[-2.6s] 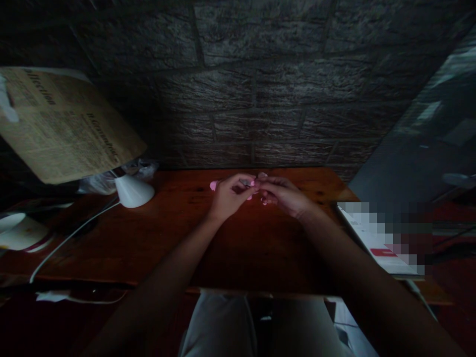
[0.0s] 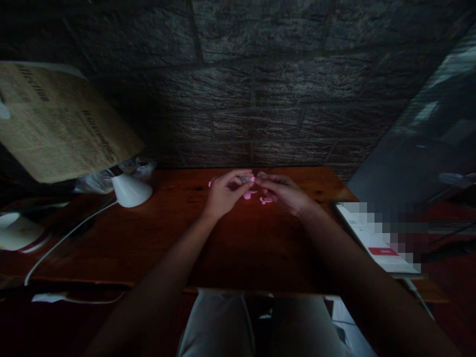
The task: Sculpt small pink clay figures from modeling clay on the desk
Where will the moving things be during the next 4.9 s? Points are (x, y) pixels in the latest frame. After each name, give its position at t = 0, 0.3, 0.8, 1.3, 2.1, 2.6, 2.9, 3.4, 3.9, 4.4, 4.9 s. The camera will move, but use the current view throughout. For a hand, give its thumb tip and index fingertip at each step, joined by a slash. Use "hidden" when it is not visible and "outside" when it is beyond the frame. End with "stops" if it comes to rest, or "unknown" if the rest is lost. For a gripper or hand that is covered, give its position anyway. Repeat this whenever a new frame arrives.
left hand: (253, 184)/(252, 175) (254, 186)/(253, 172) (255, 189)/(254, 176) (253, 186)/(253, 176) (252, 186)/(254, 172) (253, 187)/(254, 174) (254, 188)/(255, 173) (254, 187)/(254, 174) (254, 186)/(254, 174) (254, 187)/(254, 172) (268, 206)/(269, 194)
right hand: (254, 182)/(253, 184) (254, 183)/(252, 184) (254, 184)/(253, 186) (253, 182)/(254, 187) (255, 183)/(254, 185) (253, 184)/(250, 187) (253, 183)/(253, 189) (253, 180)/(255, 187) (252, 186)/(250, 189) (253, 186)/(251, 186) (265, 174)/(263, 172)

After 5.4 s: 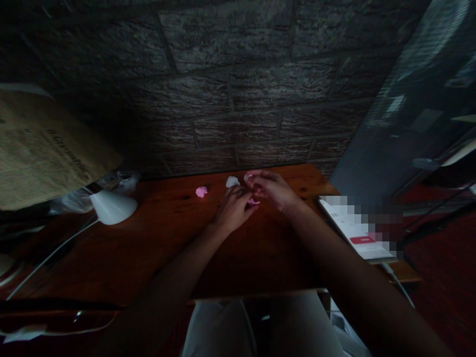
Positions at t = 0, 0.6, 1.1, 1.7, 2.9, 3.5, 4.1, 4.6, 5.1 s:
pink clay figure: (254, 201) (255, 202) (241, 184) (232, 184) (227, 183) (225, 185) stops
left hand: (256, 206)/(257, 199) (255, 207)/(259, 205) (242, 185)/(243, 185) (233, 182)/(236, 178) (233, 183)/(231, 177) (232, 180)/(231, 180) stops
right hand: (248, 182)/(247, 177) (249, 180)/(250, 175) (253, 174)/(254, 169) (245, 184)/(245, 177) (242, 182)/(241, 179) (238, 186)/(237, 183) stops

